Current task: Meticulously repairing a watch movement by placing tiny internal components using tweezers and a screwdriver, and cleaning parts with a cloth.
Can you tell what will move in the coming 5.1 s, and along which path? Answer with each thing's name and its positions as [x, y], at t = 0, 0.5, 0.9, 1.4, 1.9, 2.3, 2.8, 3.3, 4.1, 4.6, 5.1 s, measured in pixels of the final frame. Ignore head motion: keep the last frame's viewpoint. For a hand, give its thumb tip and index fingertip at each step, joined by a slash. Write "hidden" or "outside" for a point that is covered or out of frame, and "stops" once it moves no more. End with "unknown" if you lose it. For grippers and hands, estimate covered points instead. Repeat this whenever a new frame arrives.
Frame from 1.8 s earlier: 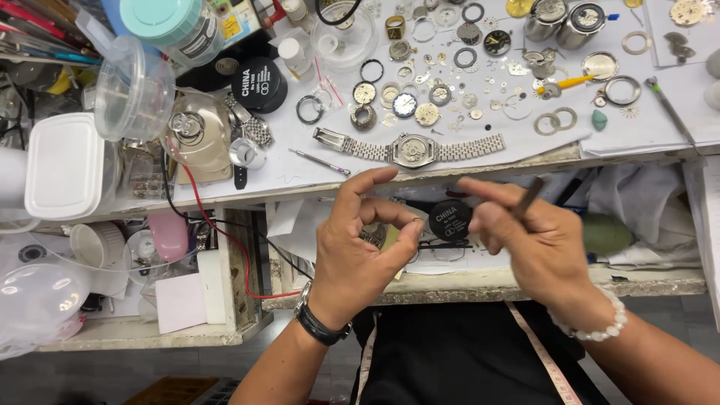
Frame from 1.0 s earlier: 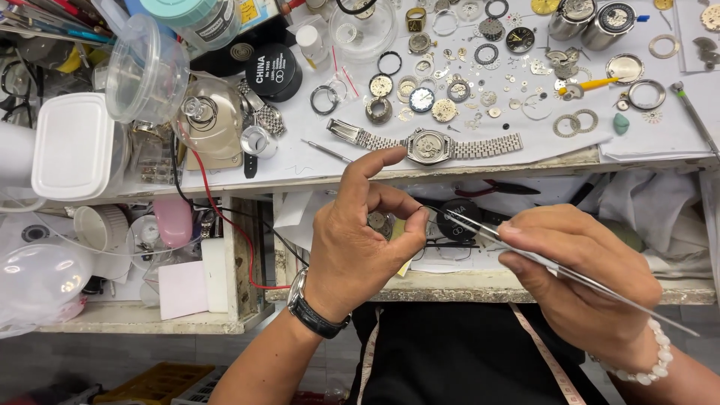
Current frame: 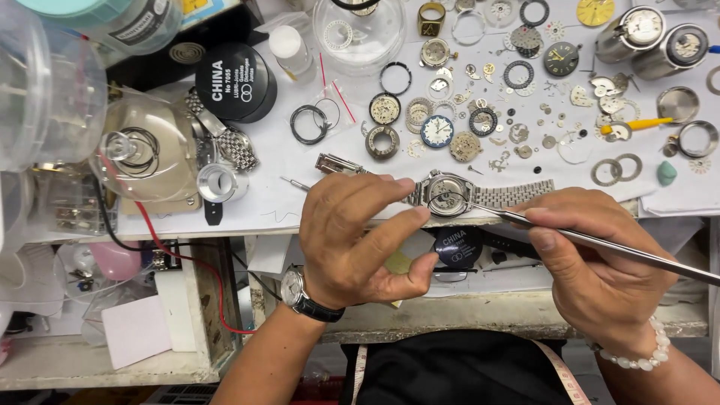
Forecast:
long steel tweezers: [602, 244] [588, 241] [582, 260] [579, 263] [576, 261] [578, 263] [530, 266] [517, 278] [551, 277] [545, 272] [555, 278]
left hand: [432, 248]/[424, 214] [437, 254]/[438, 213] [438, 254]/[439, 213] [439, 254]/[438, 215] [439, 252]/[438, 215] [440, 251]/[439, 213] [441, 250]/[440, 212] [431, 255]/[411, 219] [457, 276]/[452, 214] [459, 277]/[449, 218] [460, 275]/[442, 220]
right hand: [536, 225]/[533, 217] [530, 223]/[535, 215] [516, 227]/[520, 218] [511, 227]/[517, 217] [509, 227]/[515, 214] [510, 227]/[515, 217] [486, 230]/[489, 221] [476, 248]/[474, 236] [512, 245]/[515, 237] [506, 242]/[510, 235] [515, 250]/[519, 241]

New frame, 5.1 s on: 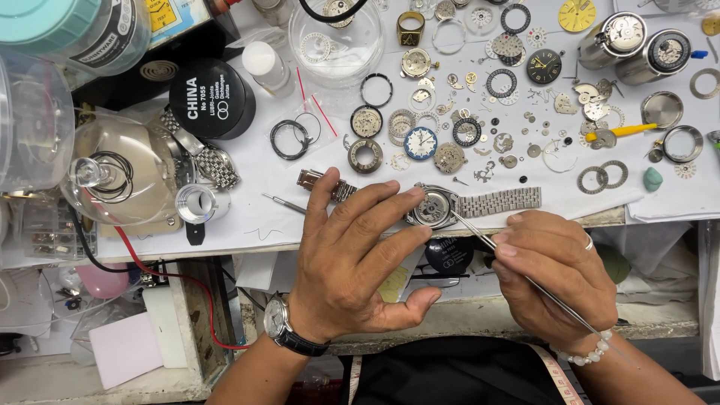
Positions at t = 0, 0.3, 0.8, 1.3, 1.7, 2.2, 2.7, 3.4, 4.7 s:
long steel tweezers: [540, 288] [542, 290] [539, 290] [538, 296] [532, 298] [524, 298] [675, 362] outside hidden
left hand: [444, 290]/[425, 233] [447, 286]/[432, 227] [449, 287]/[437, 228] [448, 286]/[436, 229] [430, 285]/[410, 245] [422, 277]/[395, 250] [434, 326]/[394, 312] [416, 325]/[387, 310] [504, 373]/[483, 357]
right hand: [500, 259]/[503, 251] [501, 261]/[504, 252] [497, 256]/[499, 251] [493, 267]/[494, 260] [484, 268]/[488, 262] [478, 269]/[480, 263] [622, 334]/[565, 299] [667, 310]/[630, 285] outside/[714, 85]

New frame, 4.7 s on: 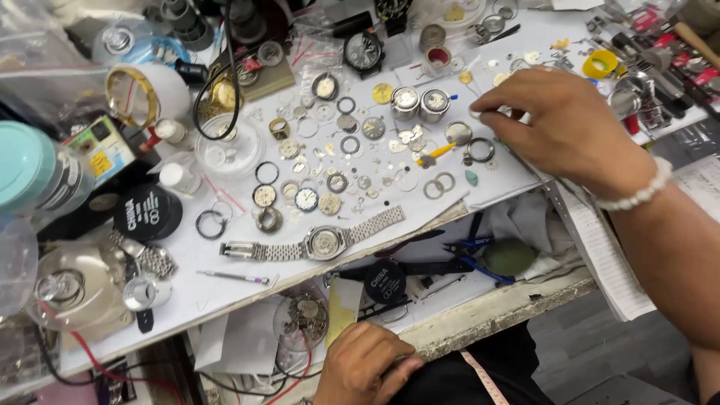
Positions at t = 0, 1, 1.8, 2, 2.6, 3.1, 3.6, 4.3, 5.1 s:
round steel watch case back: [458, 133] [460, 121] [418, 321] [420, 323] [420, 319] [366, 317] [359, 308] [366, 311] [419, 294]
white cleaning cloth: [526, 225] [526, 225] [526, 225] [526, 225] [526, 225] [526, 225] [513, 211] [483, 300] [458, 290]
left hand: [423, 358]/[408, 351] [415, 343]/[403, 338] [413, 328]/[403, 290] [416, 330]/[399, 287] [424, 331]/[390, 282] [360, 313]/[361, 305] [345, 318]/[354, 289] [348, 323]/[364, 291] [418, 308]/[417, 276]
right hand: [479, 120]/[471, 108] [470, 125]/[474, 119] [438, 337]/[433, 310] [438, 336]/[434, 309] [440, 321]/[432, 302] [504, 254]/[519, 276] [503, 235]/[498, 211] [524, 264]/[520, 256] [433, 299]/[424, 287]

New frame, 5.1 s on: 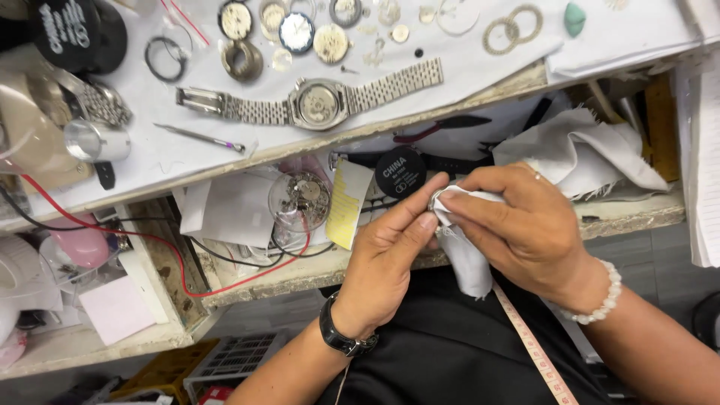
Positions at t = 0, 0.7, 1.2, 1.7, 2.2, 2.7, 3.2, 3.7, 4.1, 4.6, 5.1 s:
round steel watch case back: [439, 202] [445, 219] [463, 196] [451, 192] [453, 190] [454, 186] [431, 183] [436, 178] [444, 188] [435, 190] [433, 197]
white cleaning cloth: [495, 208] [558, 205] [508, 214] [490, 215] [472, 225] [468, 224] [455, 230] [492, 224] [463, 230] [461, 225] [457, 243]
left hand: [433, 219]/[441, 179] [447, 227]/[452, 205] [456, 214]/[461, 181] [439, 200]/[445, 192] [442, 200]/[451, 192] [443, 199]/[451, 185] [421, 180]/[428, 165] [412, 184]/[432, 163] [431, 199]/[440, 174] [434, 210]/[437, 178] [420, 203]/[424, 204]
right hand: [456, 212]/[447, 196] [470, 239]/[469, 221] [465, 195]/[471, 189] [459, 191]/[458, 178] [456, 187]/[454, 181] [459, 185]/[456, 178] [439, 197]/[450, 148] [502, 183]/[505, 171] [461, 190]/[462, 181] [437, 185]/[444, 178] [443, 193]/[438, 186]

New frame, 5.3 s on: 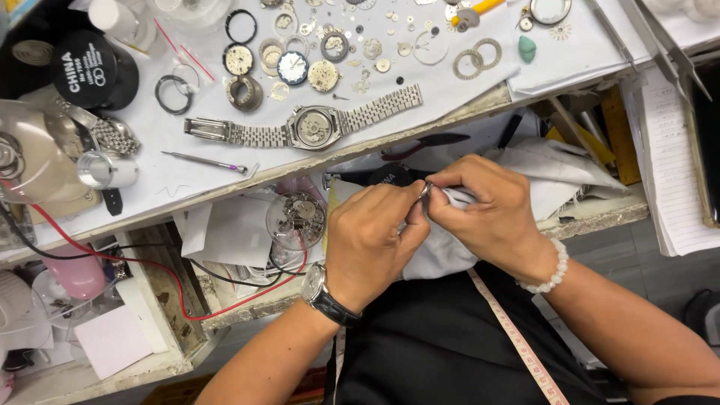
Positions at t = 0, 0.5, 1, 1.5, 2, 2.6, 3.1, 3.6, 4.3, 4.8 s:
round steel watch case back: [425, 190] [421, 197] [429, 192] [432, 191] [430, 215] [377, 217] [374, 233] [373, 232] [353, 231] [383, 259]
white cleaning cloth: [450, 239] [445, 250] [445, 247] [446, 244] [449, 244] [584, 157] [530, 165] [502, 203] stops
wooden-handled brush: hidden hidden hidden hidden hidden hidden hidden hidden [510, 128] [435, 202]
left hand: [413, 200]/[423, 189] [412, 206]/[417, 202] [426, 200]/[427, 194] [425, 203]/[431, 194] [430, 229]/[433, 201] [357, 227]/[390, 195] [367, 253]/[375, 210] [367, 254]/[371, 207] [359, 256]/[350, 209] [388, 278]/[397, 244]
right hand: [426, 185]/[431, 188] [432, 179]/[429, 196] [437, 176]/[430, 184] [431, 188]/[432, 180] [436, 205]/[430, 203] [545, 158]/[546, 139] [527, 143]/[531, 142] [534, 119]/[563, 107] [530, 140]/[538, 121] [442, 234]/[418, 173]

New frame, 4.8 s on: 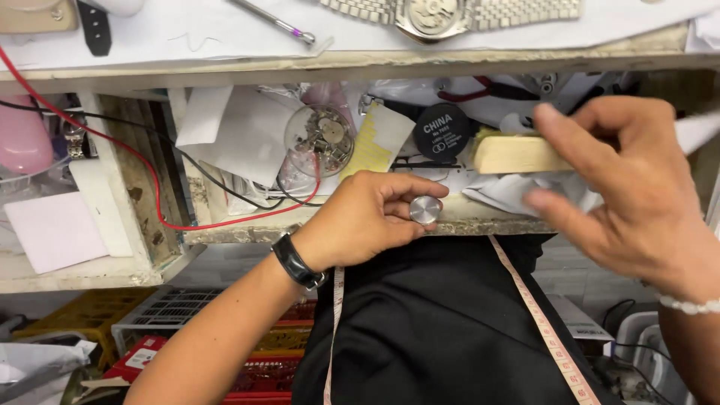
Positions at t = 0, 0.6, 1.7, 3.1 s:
wooden-handled brush: [540, 154] [470, 221] [476, 220] [462, 224]
left hand: [427, 231]/[445, 196] [410, 232]/[446, 199] [401, 239]/[447, 205] [404, 240]/[448, 202]
right hand: [525, 195]/[538, 112] [476, 233]/[457, 218] [486, 232]/[463, 219] [464, 235]/[448, 218]

